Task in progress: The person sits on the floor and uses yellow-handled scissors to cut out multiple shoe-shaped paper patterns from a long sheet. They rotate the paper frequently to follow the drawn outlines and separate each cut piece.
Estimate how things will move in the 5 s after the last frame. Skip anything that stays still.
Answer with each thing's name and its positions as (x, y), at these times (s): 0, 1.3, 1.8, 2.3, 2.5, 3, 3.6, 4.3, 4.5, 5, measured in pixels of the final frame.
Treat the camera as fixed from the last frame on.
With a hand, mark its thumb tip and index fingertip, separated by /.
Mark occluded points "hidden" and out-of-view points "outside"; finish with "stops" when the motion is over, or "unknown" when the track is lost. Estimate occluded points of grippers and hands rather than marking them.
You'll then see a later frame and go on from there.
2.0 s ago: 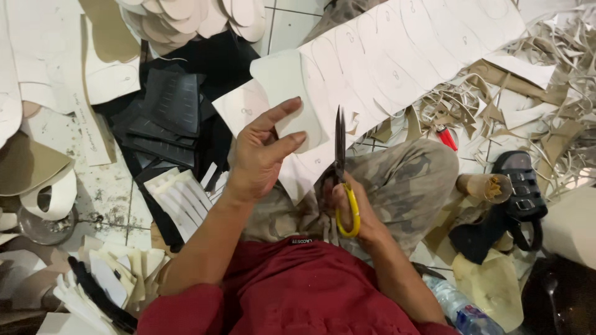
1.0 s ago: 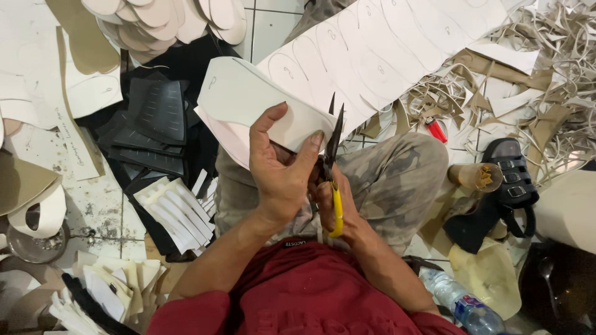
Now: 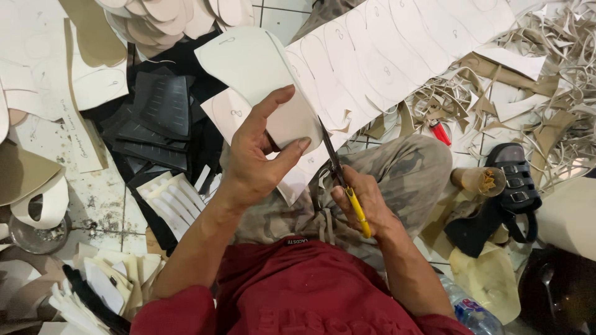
yellow-handled scissors: (342, 179) (336, 182) (340, 182) (346, 200) (345, 190) (338, 178) (339, 168) (343, 167) stops
shoe-shaped paper cutout: (264, 88) (266, 97) (281, 108) (278, 112) (289, 121) (290, 127) (291, 148) (305, 148) (301, 153) (302, 161)
left hand: (306, 141)/(291, 94) (284, 131)/(287, 104) (299, 141)/(291, 91) (291, 133)/(283, 95) (302, 142)/(291, 90) (299, 146)/(291, 96) (296, 146)/(291, 104) (311, 155)/(307, 114) (306, 157)/(305, 116) (307, 166)/(315, 129)
right hand: (339, 187)/(340, 193) (332, 190)/(333, 198) (328, 188)/(322, 185) (326, 193)/(325, 192) (325, 193)/(316, 153) (321, 189)/(322, 177) (335, 174)/(323, 186) (340, 171)/(324, 182) (340, 169)/(332, 180) (342, 170)/(331, 173)

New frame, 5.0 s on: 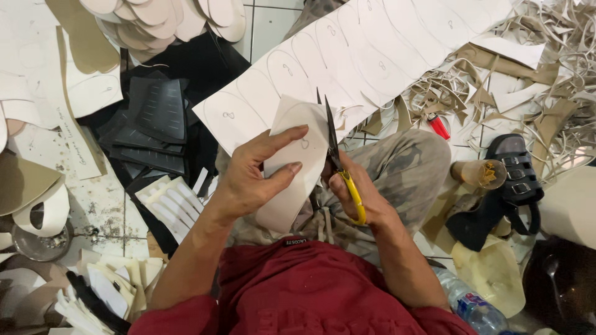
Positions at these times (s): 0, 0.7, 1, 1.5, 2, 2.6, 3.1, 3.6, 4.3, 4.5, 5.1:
yellow-handled scissors: (339, 166) (346, 171) (350, 174) (352, 161) (375, 142) (335, 169) (338, 169) (343, 173) (341, 177) (338, 177) (344, 173)
shoe-shaped paper cutout: (293, 163) (280, 166) (275, 168) (302, 167) (301, 121) (274, 106) (279, 109) (271, 95) (262, 87) (256, 85) (269, 85)
left hand: (299, 167)/(305, 129) (285, 171)/(299, 136) (277, 173)/(296, 140) (286, 183)/(321, 177) (334, 175)/(333, 126) (331, 133)/(311, 100) (332, 136)/(309, 104) (324, 137)/(308, 101) (305, 132)/(303, 105) (303, 134)/(288, 92) (311, 145)/(302, 104)
right hand: (336, 170)/(326, 172) (342, 178)/(341, 185) (346, 181)/(354, 189) (325, 170)/(332, 177) (333, 146)/(329, 139) (330, 181)/(313, 156) (332, 177)/(315, 179) (340, 178)/(327, 191) (341, 183)/(337, 192) (335, 186)/(329, 191) (341, 177)/(334, 187)

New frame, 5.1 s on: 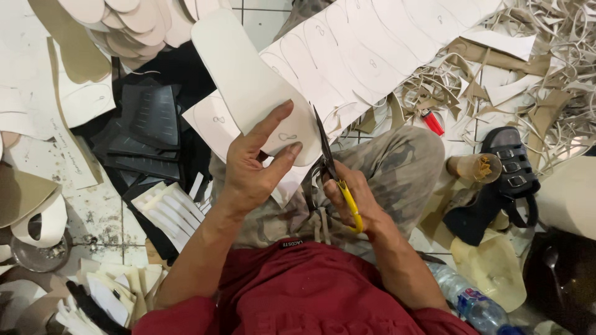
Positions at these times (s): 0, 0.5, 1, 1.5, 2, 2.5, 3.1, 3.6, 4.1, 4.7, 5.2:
yellow-handled scissors: (335, 173) (335, 170) (352, 156) (353, 150) (345, 161) (313, 205) (309, 198) (297, 187) (291, 185) (289, 185) (307, 221)
long paper sheet with drawn outlines: (352, 58) (352, 58) (352, 58) (352, 58) (346, 63) (314, 55) (311, 63) (313, 70) (314, 75) (312, 74) (317, 83)
shoe-shaped paper cutout: (256, 88) (259, 90) (231, 85) (96, 28) stops
left hand: (299, 147)/(288, 106) (298, 152)/(291, 112) (264, 138)/(243, 86) (125, 52)/(72, 47) (272, 171)/(277, 152) (243, 128)/(195, 68) (244, 142)/(207, 92) (243, 151)/(213, 105) (249, 165)/(220, 119) (246, 162)/(217, 117) (237, 164)/(211, 123)
right hand: (333, 178)/(327, 188) (333, 177)/(327, 187) (344, 152)/(337, 168) (350, 149)/(341, 168) (336, 157)/(330, 174) (312, 214)/(305, 220) (308, 203)/(314, 215) (294, 194)/(298, 206) (285, 195)/(289, 200) (278, 193)/(288, 205) (283, 212)/(282, 224)

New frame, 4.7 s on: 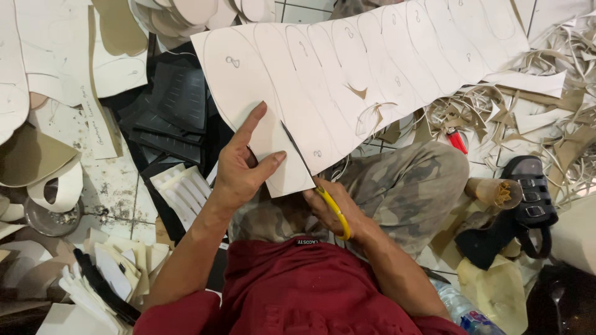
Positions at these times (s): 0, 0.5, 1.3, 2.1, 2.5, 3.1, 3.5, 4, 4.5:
yellow-handled scissors: (317, 184) (330, 222) (323, 226) (333, 229) (319, 188) (313, 176) (309, 169) (306, 165) (305, 179)
long paper sheet with drawn outlines: (354, 76) (358, 87) (357, 90) (359, 90) (358, 90) (356, 88) (354, 86) (354, 86) (381, 77)
left hand: (282, 155)/(261, 107) (271, 156)/(254, 111) (275, 160)/(254, 119) (266, 151)/(241, 112) (268, 157)/(243, 113) (269, 158)/(246, 116) (266, 163)/(246, 117) (260, 168)/(242, 121) (259, 162)/(239, 123)
right hand: (305, 190)/(313, 204) (308, 210)/(305, 221) (309, 211)/(311, 217) (312, 219)/(303, 206) (320, 220)/(298, 197) (312, 177)/(310, 198) (311, 174)/(319, 201) (298, 165)/(308, 197) (301, 187)/(297, 198)

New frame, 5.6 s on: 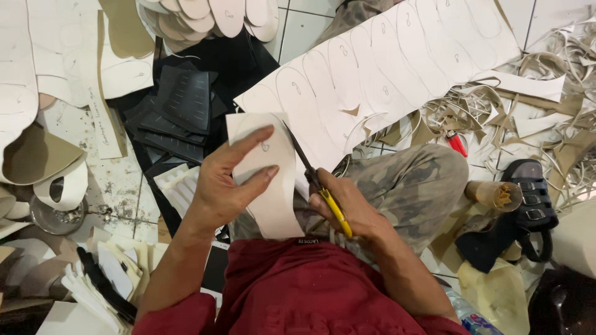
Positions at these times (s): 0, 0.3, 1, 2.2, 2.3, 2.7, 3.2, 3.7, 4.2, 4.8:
yellow-handled scissors: (317, 182) (322, 180) (336, 187) (339, 183) (339, 181) (344, 182) (344, 178) (348, 176) stops
shoe-shaped paper cutout: (266, 173) (278, 182) (264, 188) (234, 147) (236, 147) (240, 142) (259, 91) (265, 85) (275, 85) (279, 85)
left hand: (277, 171)/(270, 131) (287, 180)/(288, 141) (272, 185)/(288, 157) (314, 141)/(308, 119) (311, 136)/(305, 119) (311, 135)/(300, 112) (296, 122)/(248, 89) (321, 146)/(300, 102) (315, 144)/(298, 100) (315, 150)/(307, 106)
right hand: (311, 197)/(317, 194) (313, 191)/(317, 181) (329, 193)/(341, 199) (331, 195)/(317, 188) (334, 195)/(318, 186) (340, 189)/(325, 197) (340, 184)/(330, 201) (340, 189)/(325, 185) (348, 183)/(341, 195) (344, 183)/(334, 188)

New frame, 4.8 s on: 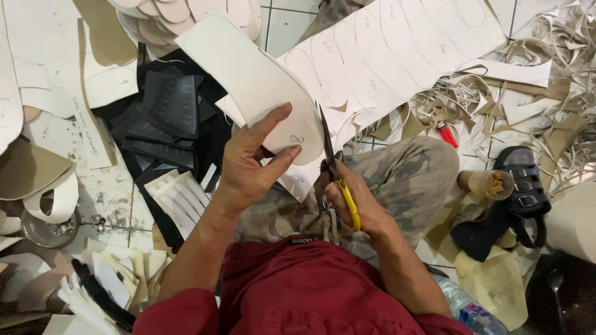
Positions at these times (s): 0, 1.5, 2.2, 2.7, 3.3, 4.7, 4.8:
yellow-handled scissors: (335, 173) (335, 177) (334, 178) (333, 184) (341, 194) (331, 173) (331, 173)
shoe-shaped paper cutout: (255, 86) (272, 100) (281, 120) (280, 130) (294, 143) (308, 176) (305, 170)
left hand: (297, 149)/(285, 106) (290, 150)/(279, 105) (294, 149)/(285, 101) (285, 134)/(272, 86) (297, 150)/(286, 104) (308, 158)/(301, 115) (307, 157)/(301, 114)
right hand: (331, 180)/(322, 186) (332, 180)/(328, 192) (323, 182)/(322, 183) (317, 187)/(317, 190) (321, 183)/(313, 182) (312, 192)/(311, 167) (327, 173)/(314, 171)

